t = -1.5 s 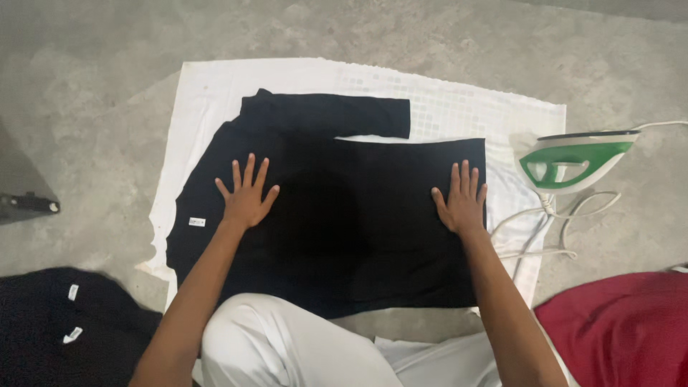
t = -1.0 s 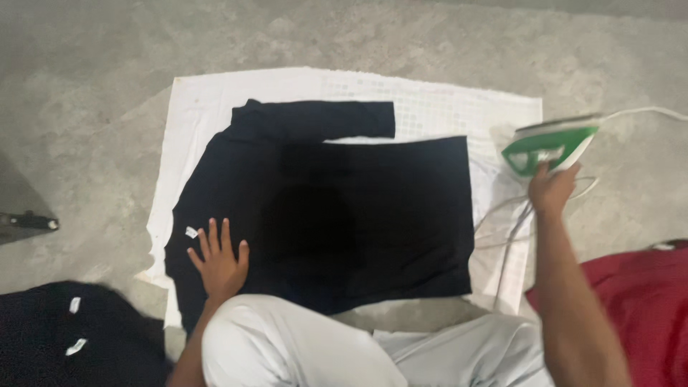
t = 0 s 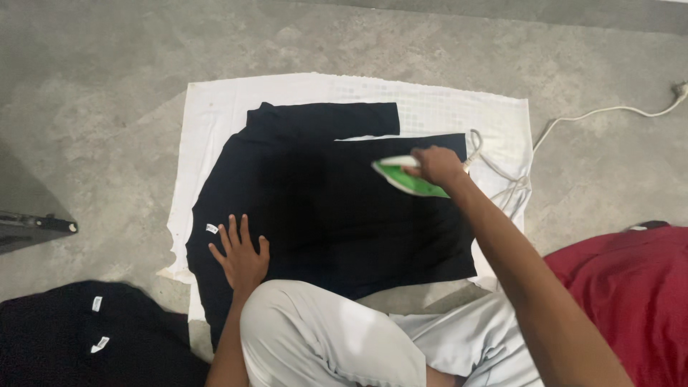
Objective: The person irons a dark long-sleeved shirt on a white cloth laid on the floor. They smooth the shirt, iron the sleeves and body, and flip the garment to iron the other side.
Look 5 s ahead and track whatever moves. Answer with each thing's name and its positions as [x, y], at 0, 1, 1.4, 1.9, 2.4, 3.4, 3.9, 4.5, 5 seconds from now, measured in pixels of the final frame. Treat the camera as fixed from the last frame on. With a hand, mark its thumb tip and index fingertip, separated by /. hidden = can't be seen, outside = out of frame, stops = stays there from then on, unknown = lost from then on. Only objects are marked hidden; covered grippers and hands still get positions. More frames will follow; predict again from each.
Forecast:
green and white iron: [417, 176] [431, 164] [417, 156] [422, 166] [402, 197] [327, 183] [275, 180] [261, 178] [397, 172]
left hand: [261, 239]/[246, 217] [261, 242]/[245, 219] [260, 243]/[244, 220] [260, 241]/[245, 219] [260, 242]/[243, 219] [248, 260]/[230, 238] [250, 261]/[227, 239] [248, 261]/[232, 236] [250, 261]/[234, 236]
right hand: [403, 167]/[417, 160] [417, 141]/[440, 152] [401, 138]/[424, 145] [410, 151]/[424, 150] [388, 189]/[405, 177] [310, 164]/[335, 165] [253, 166]/[277, 164] [239, 170]/[261, 166] [383, 160]/[398, 155]

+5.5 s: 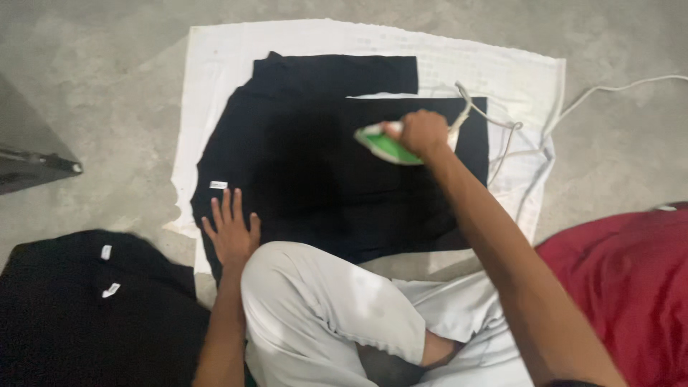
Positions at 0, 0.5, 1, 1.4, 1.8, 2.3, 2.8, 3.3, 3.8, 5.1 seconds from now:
green and white iron: [400, 143] [448, 175] [426, 159] [422, 141] [391, 174] [412, 124] [424, 127] [350, 132] [289, 156] [532, 154]
right hand: [381, 128]/[409, 133] [432, 175]/[452, 168] [410, 159]/[428, 149] [409, 124]/[432, 131] [377, 173]/[388, 156] [412, 118]/[410, 98] [429, 121]/[422, 106] [344, 126]/[340, 108] [279, 154]/[271, 140] [535, 156]/[532, 136]

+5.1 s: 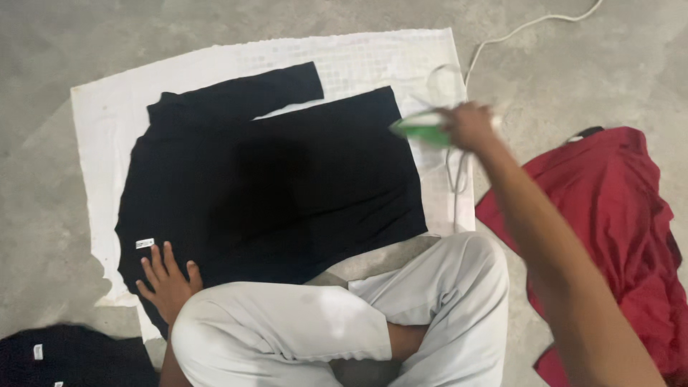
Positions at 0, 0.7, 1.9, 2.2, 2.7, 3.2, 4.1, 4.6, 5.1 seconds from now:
green and white iron: [441, 127] [488, 66] [451, 67] stops
black long-sleeved shirt: [269, 193] [269, 193] [269, 193] [272, 190] [279, 197] [269, 184] [272, 186] [276, 189] [285, 188]
left hand: [190, 264]/[165, 244] [191, 263]/[168, 243] [188, 259]/[166, 239] [162, 242]/[145, 239] [134, 219]/[126, 222] [98, 188]/[88, 193] [168, 270]/[153, 272] [151, 305]/[150, 311] [143, 177]/[103, 172]
right hand: [443, 128]/[436, 110] [461, 100]/[471, 87] [417, 146]/[431, 134] [399, 169]/[421, 158] [405, 161]/[411, 160] [396, 147]/[417, 151] [386, 195]/[403, 160] [407, 181]/[424, 166] [389, 131]/[411, 121]

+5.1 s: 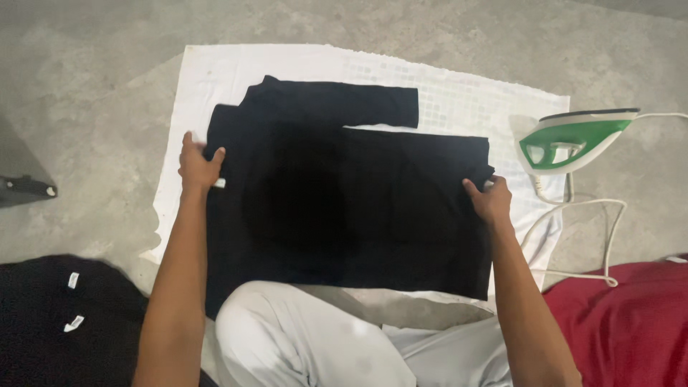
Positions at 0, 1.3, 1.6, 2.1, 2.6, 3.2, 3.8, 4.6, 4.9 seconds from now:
black long-sleeved shirt: [344, 202] [350, 104] [348, 100] [343, 105] stops
left hand: [220, 149]/[187, 132] [247, 217]/[231, 192] [237, 202]/[242, 196] [240, 180]/[256, 188] [245, 208]/[251, 219] [235, 198]/[247, 190] [244, 220]/[241, 215] [235, 204]/[234, 202] [230, 200]/[234, 201]
right hand: [469, 180]/[494, 178] [459, 185]/[469, 169] [463, 177]/[483, 155] [276, 255]/[278, 239] [363, 263]/[367, 244] [388, 244]/[393, 243] [424, 303]/[440, 253] [350, 256]/[363, 234] [389, 239]/[384, 237]

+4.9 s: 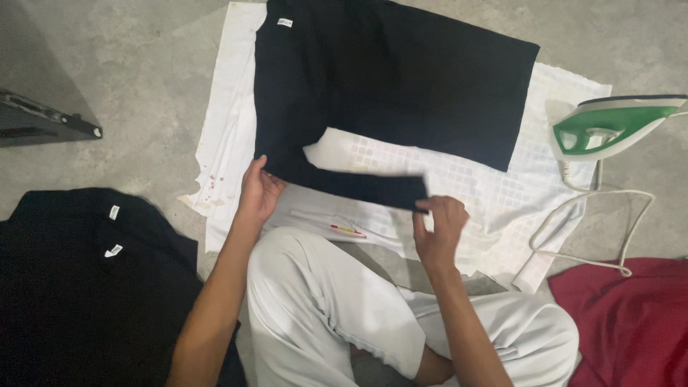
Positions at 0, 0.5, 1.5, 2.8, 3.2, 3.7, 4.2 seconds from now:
left hand: [265, 158]/[268, 159] [282, 173]/[275, 170] [275, 100]/[275, 90] [357, 76]/[358, 72] [316, 158]/[312, 133] [303, 154]/[302, 134] [304, 158]/[291, 129]
right hand: [420, 209]/[416, 206] [388, 219]/[404, 202] [434, 244]/[434, 223] [480, 246]/[489, 223] [492, 221]/[504, 197] [512, 256]/[527, 251] [481, 233]/[518, 233]

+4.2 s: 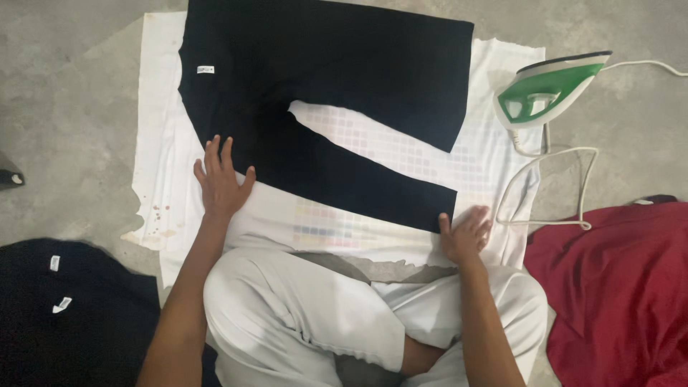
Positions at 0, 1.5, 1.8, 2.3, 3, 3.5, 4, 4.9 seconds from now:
green and white iron: [547, 91] [383, 195] [344, 176] [346, 195] [422, 214] [437, 211] [376, 193] [309, 158]
left hand: [251, 169]/[231, 140] [263, 203]/[260, 175] [262, 207]/[255, 178] [263, 207]/[255, 178] [264, 206]/[257, 177] [265, 205]/[257, 177] [263, 206]/[256, 178] [258, 205]/[244, 176]
right hand: [443, 213]/[478, 206] [370, 184]/[388, 169] [321, 161]/[346, 155] [329, 189]/[351, 183] [408, 212]/[424, 199] [424, 199]/[446, 197] [361, 184]/[382, 179] [292, 136]/[317, 143]

